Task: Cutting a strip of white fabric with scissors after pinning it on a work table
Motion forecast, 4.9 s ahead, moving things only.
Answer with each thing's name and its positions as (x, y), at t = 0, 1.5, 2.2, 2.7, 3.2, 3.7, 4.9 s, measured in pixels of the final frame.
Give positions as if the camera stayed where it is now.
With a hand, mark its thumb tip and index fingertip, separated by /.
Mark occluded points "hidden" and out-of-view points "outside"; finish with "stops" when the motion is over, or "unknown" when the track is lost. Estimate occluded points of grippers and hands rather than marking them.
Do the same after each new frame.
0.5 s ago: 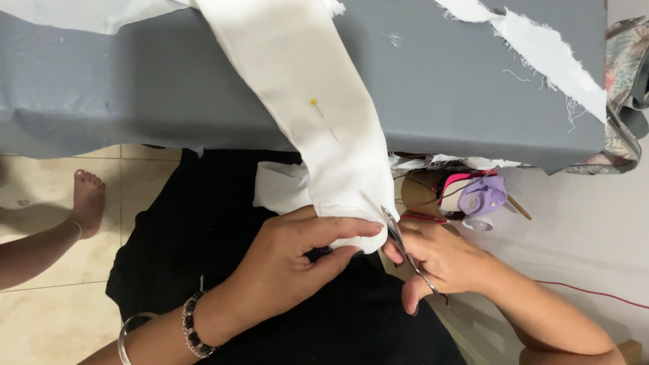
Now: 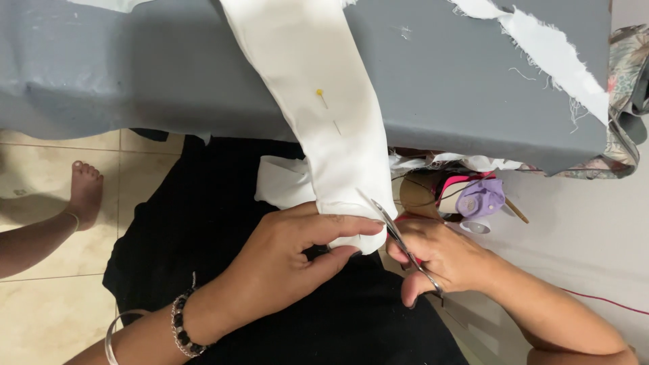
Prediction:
metal scissors: (396, 233) (404, 239) (385, 234) (390, 236) (393, 234) (372, 227) (375, 223)
pinned white fabric strip: (322, 101) (324, 110) (323, 109) (322, 111) (319, 115) stops
left hand: (349, 247)/(375, 228) (337, 255)/(361, 236) (323, 237)/(345, 234) (321, 241)/(344, 234) (317, 245)/(341, 239) (319, 249)/(344, 246) (325, 248)/(348, 242)
right hand: (412, 299)/(408, 260) (420, 296)/(431, 261) (412, 299)/(401, 253) (412, 293)/(415, 254) (417, 289)/(423, 248) (413, 288)/(401, 231) (407, 279)/(409, 228)

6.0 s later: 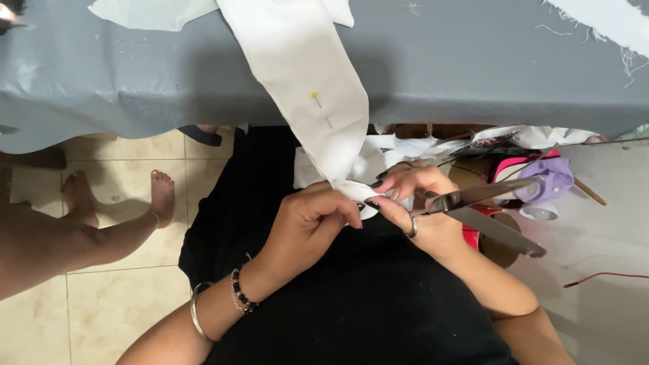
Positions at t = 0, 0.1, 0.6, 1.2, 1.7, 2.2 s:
metal scissors: (448, 202) (448, 201) (455, 194) (466, 179) (516, 212) (514, 62)
pinned white fabric strip: (310, 93) (308, 93) (310, 96) (313, 99) (315, 95) (296, 65)
small white fabric offcut: (359, 196) (360, 197) (364, 201) (369, 204) (385, 200) (298, 130)
left hand: (350, 207)/(357, 222) (356, 206)/(365, 219) (361, 209)/(378, 226) (338, 194)/(314, 155) (342, 172)/(345, 154) (316, 170)/(325, 181)
right hand: (373, 203)/(401, 195) (375, 200)/(402, 194) (379, 207)/(408, 196) (386, 206)/(414, 197) (428, 220)/(453, 212) (344, 123)/(381, 117)

